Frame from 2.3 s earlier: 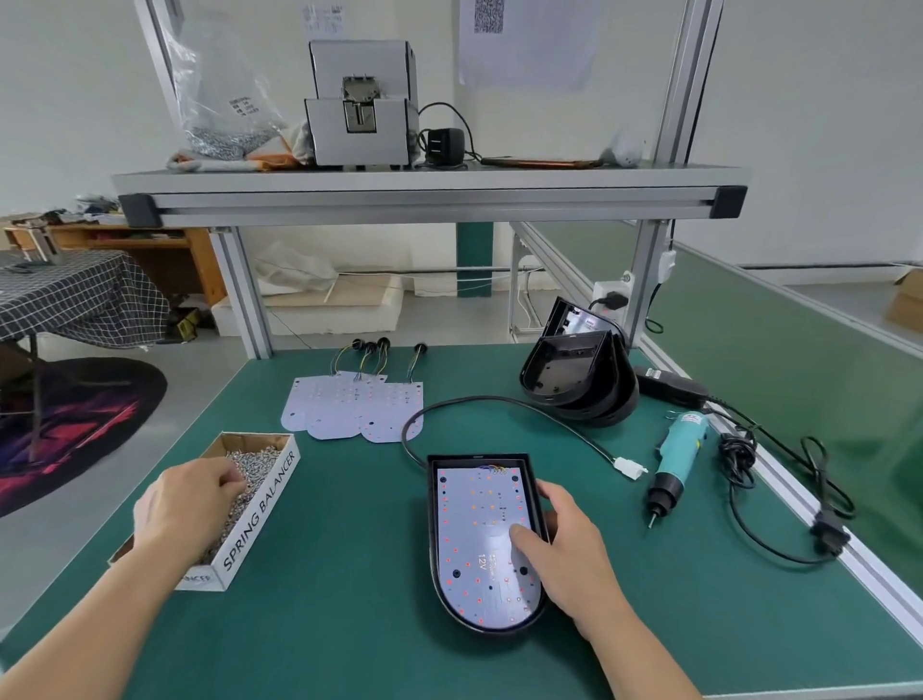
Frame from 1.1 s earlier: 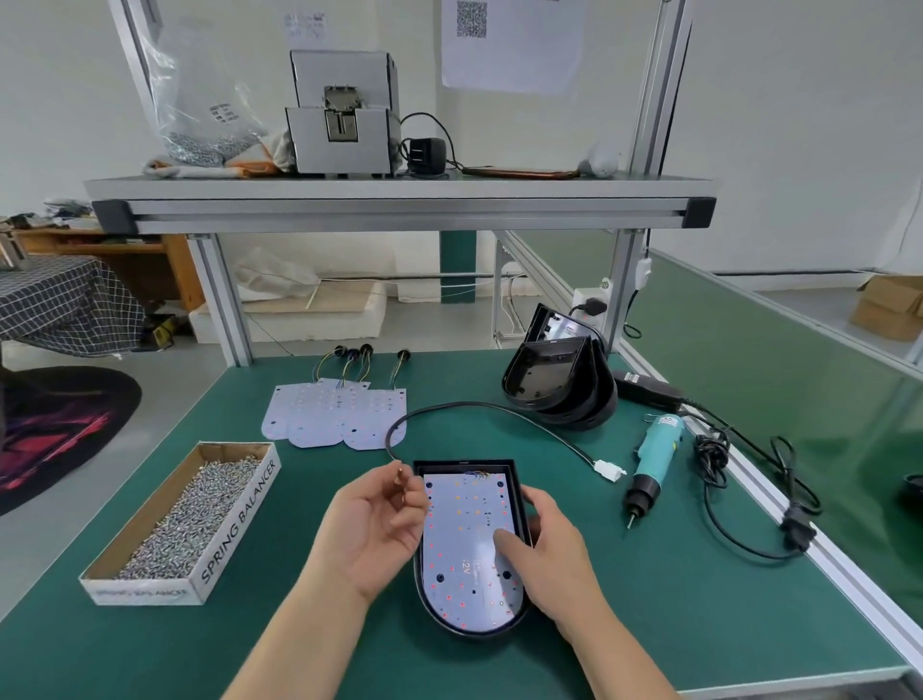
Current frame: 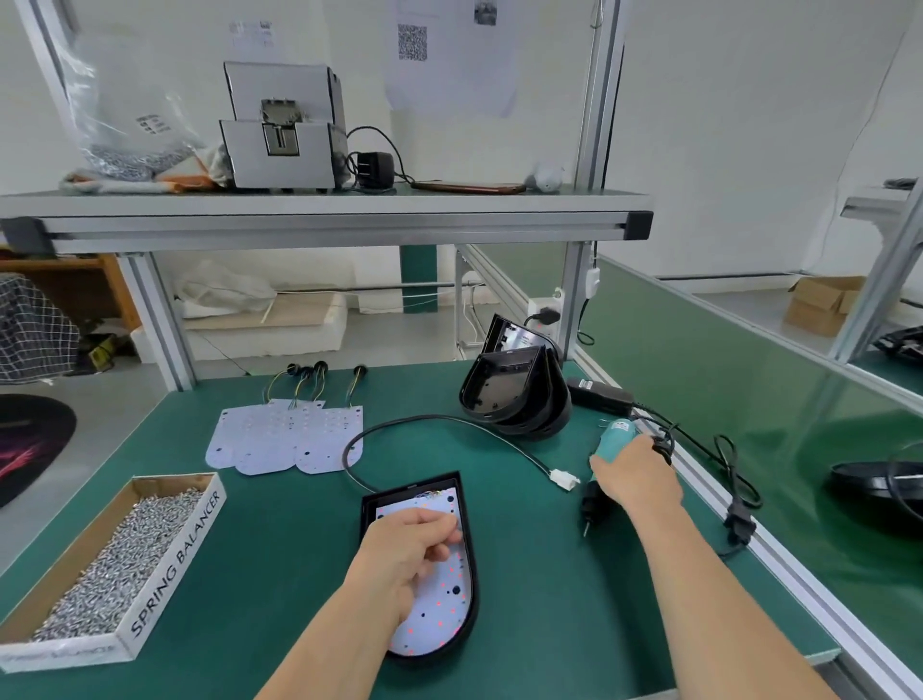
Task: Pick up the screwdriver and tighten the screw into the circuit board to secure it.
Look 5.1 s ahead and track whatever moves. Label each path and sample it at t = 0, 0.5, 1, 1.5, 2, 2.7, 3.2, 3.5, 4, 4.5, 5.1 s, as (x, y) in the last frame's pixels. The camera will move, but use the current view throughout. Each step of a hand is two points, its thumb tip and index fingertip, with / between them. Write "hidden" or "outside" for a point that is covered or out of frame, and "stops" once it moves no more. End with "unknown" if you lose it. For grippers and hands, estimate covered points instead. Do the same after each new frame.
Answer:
teal electric screwdriver: (609, 462) (631, 464) (594, 434) (578, 415) (567, 416) (572, 414) (555, 401) (542, 406) (524, 401) (517, 400) (589, 447)
left hand: (454, 526)/(454, 527) (462, 535)/(461, 527) (462, 528)/(469, 525) (463, 533)/(473, 530) (462, 531)/(471, 527) (464, 532)/(461, 513) (448, 526)/(428, 528) (454, 525)/(436, 527) (451, 525)/(435, 527) (450, 526)/(436, 526) (431, 502)/(440, 488)
right hand: (596, 458)/(636, 451) (612, 457)/(614, 466) (560, 399)/(567, 406) (546, 389)/(560, 386) (534, 400)/(546, 400) (536, 399)/(544, 404) (519, 399)/(526, 398) (508, 400)/(514, 404) (491, 401)/(496, 410) (481, 408)/(493, 423) (562, 415)/(568, 439)

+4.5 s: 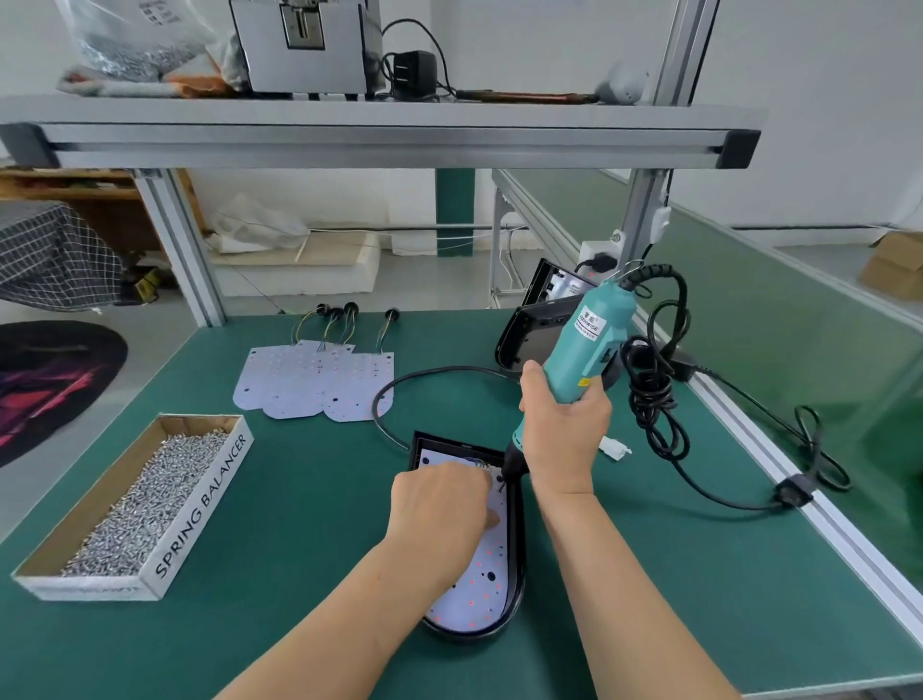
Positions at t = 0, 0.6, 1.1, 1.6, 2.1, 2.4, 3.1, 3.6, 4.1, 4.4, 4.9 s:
teal electric screwdriver: (577, 361) (669, 424) (707, 472) (722, 479) (733, 482) (730, 484) (721, 480) (707, 467) (618, 451) (578, 452) (561, 448)
small silver screws: hidden hidden hidden (442, 551) (481, 560) (490, 563) (496, 561) (499, 555) hidden hidden hidden
left hand: (487, 491)/(471, 489) (467, 466)/(477, 450) (432, 515)/(450, 501) (443, 526)/(477, 538) (470, 565)/(487, 564) (483, 574)/(503, 573) (489, 576)/(503, 567) (487, 564)/(501, 548) (444, 538)/(392, 551) (432, 542)/(389, 545) (434, 538)/(399, 547)
right hand: (531, 366)/(543, 385) (637, 384)/(639, 411) (691, 417)/(686, 444) (708, 423)/(702, 448) (721, 427)/(710, 440) (718, 423)/(708, 449) (705, 418)/(696, 443) (691, 412)/(685, 434) (568, 420)/(563, 452) (532, 427)/(527, 451) (507, 434)/(511, 463)

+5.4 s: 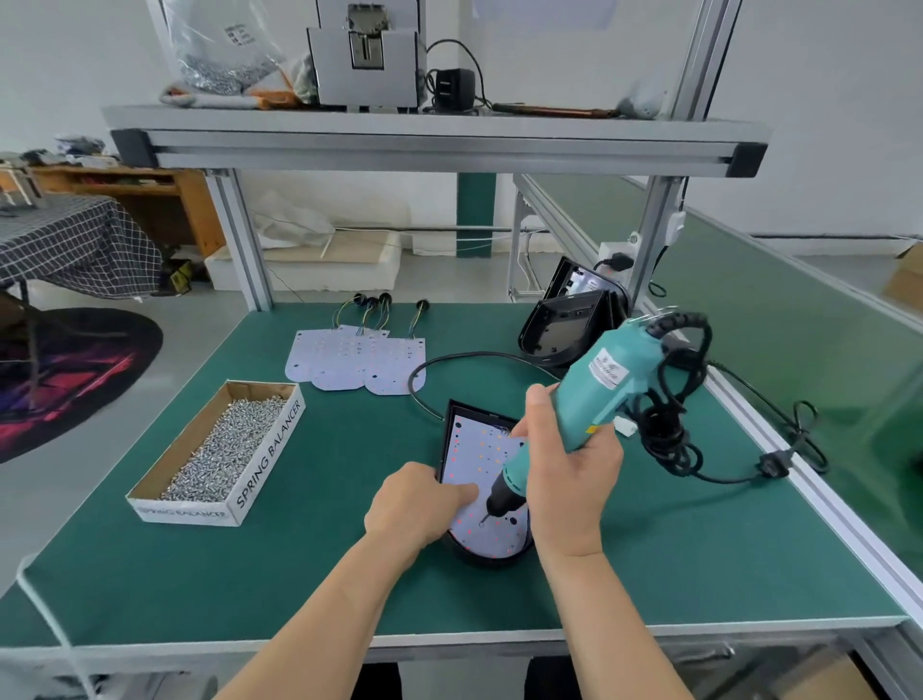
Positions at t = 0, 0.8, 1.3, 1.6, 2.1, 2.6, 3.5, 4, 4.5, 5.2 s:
teal electric screwdriver: (583, 404) (662, 437) (692, 438) (699, 441) (695, 442) (705, 441) (679, 437) (616, 364) (556, 346) (535, 331)
black casing with fitted circuit board and cable: (486, 481) (503, 500) (503, 500) (503, 500) (503, 500) (503, 500) (503, 500) (499, 500) (492, 503) (493, 503)
small silver screws: hidden hidden (492, 491) (498, 492) (501, 492) (519, 480) (515, 475) (485, 444) hidden hidden
left hand: (469, 489)/(438, 499) (414, 445)/(416, 457) (468, 482)/(468, 473) (488, 500)/(490, 489) (495, 502)/(493, 489) (499, 488)/(515, 464) (476, 487)/(471, 407) (477, 478)/(462, 479) (476, 478)/(463, 478) (474, 477)/(463, 491)
right hand: (541, 387)/(533, 409) (650, 395)/(640, 418) (680, 392)/(668, 412) (686, 394)/(675, 414) (680, 396)/(667, 416) (699, 400)/(690, 415) (681, 395)/(669, 413) (589, 338)/(587, 359) (526, 330)/(531, 341) (500, 326)/(511, 343)

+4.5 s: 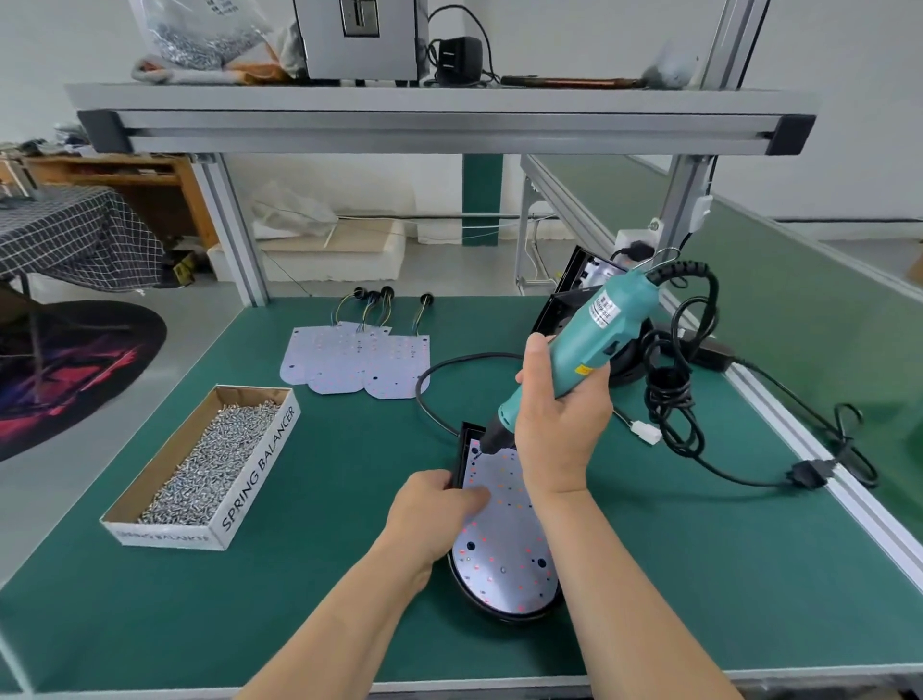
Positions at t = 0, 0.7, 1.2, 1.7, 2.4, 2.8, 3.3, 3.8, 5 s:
teal electric screwdriver: (577, 354) (552, 336) (545, 335) (632, 302) (744, 450) (727, 451) (719, 453) stops
black casing with fitted circuit board and cable: (503, 522) (504, 522) (503, 522) (508, 518) (503, 511) (501, 512) (502, 505) (501, 499) (517, 484)
left hand: (486, 497)/(472, 496) (483, 496)/(471, 508) (485, 497)/(472, 503) (485, 500)/(470, 509) (475, 492)/(461, 503) (469, 484)/(461, 495) (459, 475)/(437, 508) (457, 472)/(439, 506) (423, 460)/(454, 482)
right hand: (542, 336)/(547, 346) (513, 331)/(525, 349) (503, 334)/(515, 353) (581, 281)/(585, 297) (723, 420)/(767, 428) (704, 432)/(742, 434) (658, 400)/(651, 382) (601, 428)/(598, 412) (560, 475)/(555, 454)

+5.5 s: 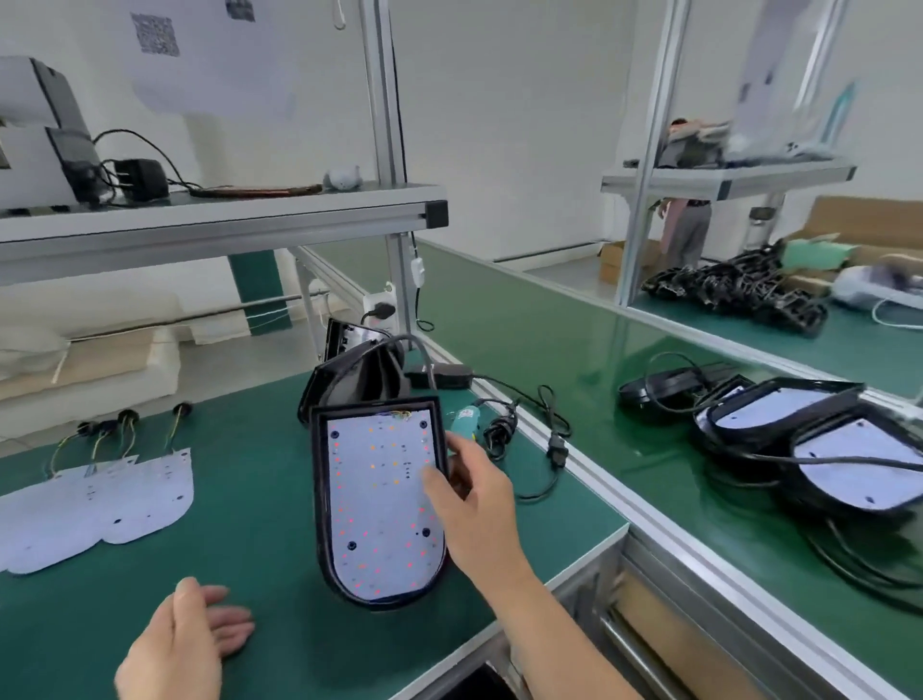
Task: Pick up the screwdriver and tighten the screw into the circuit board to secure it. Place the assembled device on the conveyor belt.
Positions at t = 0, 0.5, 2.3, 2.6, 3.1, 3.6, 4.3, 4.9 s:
black casing with fitted circuit board and cable: (381, 498) hidden (745, 377) (745, 377) hidden hidden hidden hidden

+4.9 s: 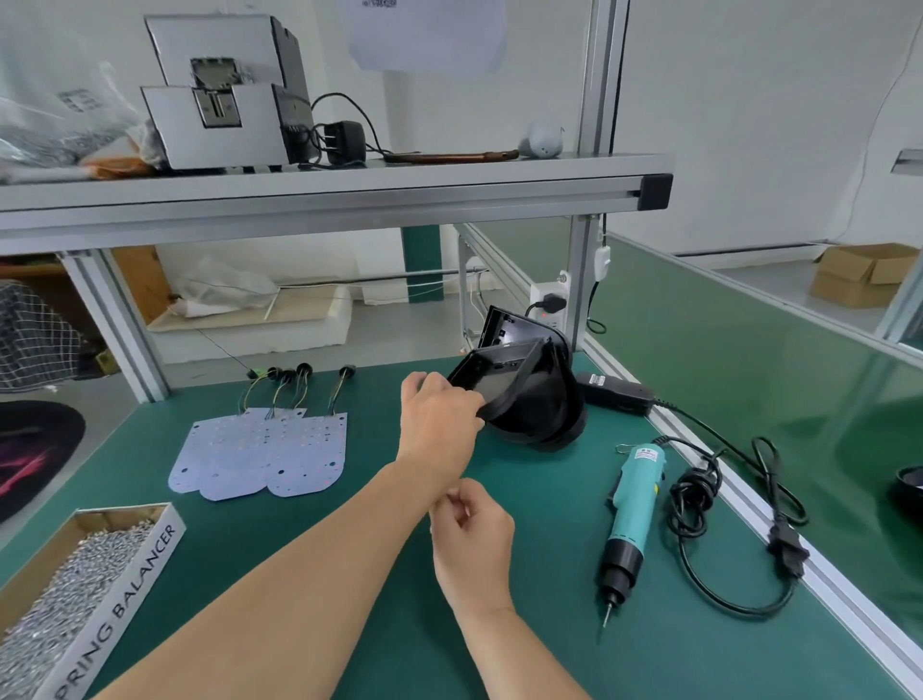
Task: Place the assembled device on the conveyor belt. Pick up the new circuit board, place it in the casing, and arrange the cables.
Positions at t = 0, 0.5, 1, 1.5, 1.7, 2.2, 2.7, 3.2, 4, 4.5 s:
empty black plastic casing: (493, 378) (390, 447) (373, 523) (367, 534) (369, 539) (364, 538) (365, 539) (366, 541) (353, 677) outside
white circuit board with cable: (306, 453) (306, 453) (306, 453) (306, 453) (306, 453) (308, 452) (310, 450) (283, 422) (267, 555) (274, 499)
left hand: (480, 407)/(473, 415) (355, 538)/(369, 544) (342, 629)/(357, 650) (368, 557)/(342, 597) (273, 472)/(272, 482) (318, 443)/(263, 450) (319, 447)/(276, 446) (272, 426)/(275, 420) (226, 583)/(264, 502) (178, 550)/(225, 485)
right hand: (444, 499)/(447, 523) (452, 482)/(441, 505) (429, 485)/(438, 493) (425, 511)/(429, 499) (423, 511)/(427, 499) (420, 510)/(421, 498) (422, 512)/(424, 500) (430, 509)/(429, 495) (429, 595)/(438, 599) (430, 501)/(419, 482)

